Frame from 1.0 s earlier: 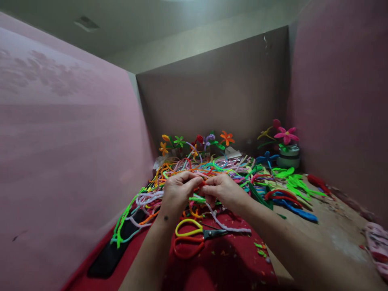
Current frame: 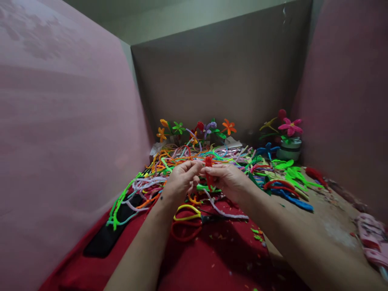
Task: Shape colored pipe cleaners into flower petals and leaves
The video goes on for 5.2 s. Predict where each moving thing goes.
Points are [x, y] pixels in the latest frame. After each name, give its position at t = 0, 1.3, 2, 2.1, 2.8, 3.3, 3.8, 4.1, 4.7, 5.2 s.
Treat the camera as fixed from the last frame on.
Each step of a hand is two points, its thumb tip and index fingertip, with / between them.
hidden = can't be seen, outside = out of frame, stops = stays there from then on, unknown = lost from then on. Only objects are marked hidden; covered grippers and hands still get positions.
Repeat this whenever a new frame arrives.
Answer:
small folded red pipe cleaner petal: [209, 167] [211, 168] [207, 169] [206, 170] [208, 176] [206, 169] [208, 170] stops
left hand: [204, 165]/[204, 170] [207, 177]/[214, 176] [200, 180]/[209, 180] [201, 180]/[206, 182] [203, 182]/[207, 179] [207, 176]/[202, 179] [209, 178]/[207, 180] [210, 177]/[204, 181] [212, 184]/[208, 172] [209, 185]/[210, 179]
right hand: [204, 172]/[203, 174] [209, 171]/[211, 168] [207, 177]/[207, 178] [206, 178]/[208, 179] [204, 180]/[205, 179] [205, 177]/[205, 176] [207, 179]/[205, 175] [206, 179]/[205, 176] [207, 174]/[208, 173] [208, 167]/[209, 173]

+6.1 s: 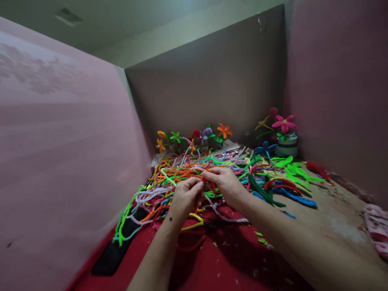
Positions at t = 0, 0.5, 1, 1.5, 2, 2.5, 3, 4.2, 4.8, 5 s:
small folded red pipe cleaner petal: [205, 179] [200, 175] [198, 172] [199, 173] [200, 172] [202, 173] [204, 179] [205, 179] [199, 183] [199, 188]
left hand: [206, 182]/[205, 189] [198, 179]/[198, 185] [199, 180]/[199, 182] [204, 182]/[202, 182] [204, 182]/[203, 179] [205, 181]/[204, 179] [206, 185]/[203, 188] [209, 187]/[206, 192] [196, 178]/[197, 173] [197, 180]/[198, 180]
right hand: [202, 173]/[206, 182] [200, 185]/[204, 189] [201, 178]/[204, 178] [201, 179]/[202, 179] [202, 175]/[204, 181] [203, 171]/[203, 177] [204, 173]/[207, 179] [204, 173]/[205, 180] [197, 181]/[200, 189] [196, 185]/[198, 193]

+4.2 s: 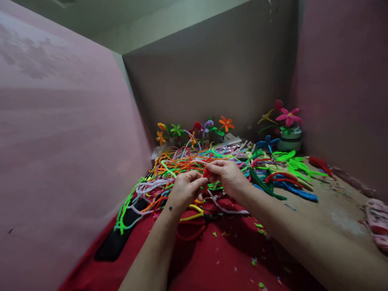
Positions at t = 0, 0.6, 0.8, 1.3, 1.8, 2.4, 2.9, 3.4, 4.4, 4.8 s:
small folded red pipe cleaner petal: [206, 171] [201, 175] [200, 179] [199, 179] [198, 182] [199, 176] [201, 179] [199, 180] [203, 169] [205, 166]
left hand: [210, 179]/[207, 184] [197, 169]/[199, 166] [198, 171]/[199, 172] [198, 175]/[198, 179] [199, 178]/[198, 184] [200, 172]/[197, 180] [201, 175]/[199, 182] [201, 174]/[200, 180] [204, 177]/[202, 180] [200, 178]/[201, 181]
right hand: [205, 165]/[207, 172] [198, 173]/[202, 181] [197, 177]/[199, 185] [200, 184]/[203, 188] [197, 185]/[201, 190] [199, 180]/[201, 185] [204, 182]/[201, 183] [200, 183]/[201, 189] [202, 176]/[207, 183] [203, 173]/[210, 180]

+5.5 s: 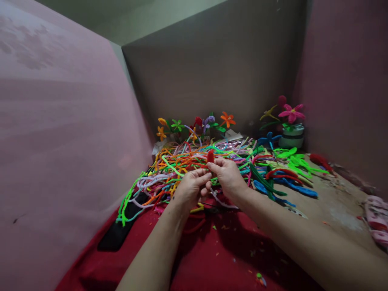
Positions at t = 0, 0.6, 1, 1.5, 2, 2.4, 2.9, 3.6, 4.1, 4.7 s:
small folded red pipe cleaner petal: [210, 158] [210, 159] [205, 167] [209, 163] [211, 164] [210, 163] [208, 164] [205, 165] [211, 161] [206, 166]
left hand: [213, 174]/[211, 177] [205, 165]/[203, 167] [204, 168]/[200, 171] [209, 172]/[206, 173] [207, 171]/[205, 170] [204, 169]/[207, 171] [207, 174]/[205, 178] [200, 167]/[206, 176] [207, 172]/[208, 179] [208, 171]/[206, 175]

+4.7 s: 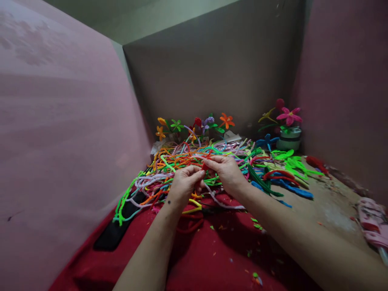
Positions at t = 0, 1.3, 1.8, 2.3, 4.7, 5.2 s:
right hand: [204, 161]/[206, 169] [203, 164]/[200, 162] [207, 159]/[203, 163] [208, 159]/[208, 164] [195, 193]/[198, 205] [195, 191]/[195, 200]

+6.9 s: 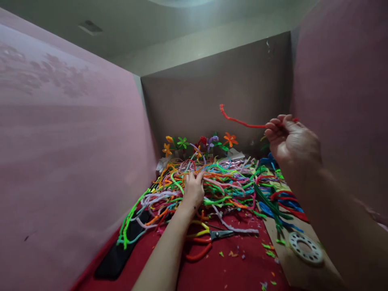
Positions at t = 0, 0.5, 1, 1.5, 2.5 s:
long orange-red pipe cleaner: [252, 126] [213, 172] [214, 174] [213, 174] [211, 178]
left hand: [202, 179]/[204, 174] [207, 171]/[209, 171] [201, 171]/[204, 174] [191, 168]/[197, 170] [186, 169]/[190, 168]
right hand: [282, 119]/[282, 119] [231, 166]/[230, 163] [233, 167]/[232, 169] [240, 165]/[238, 167] [235, 168]/[235, 167]

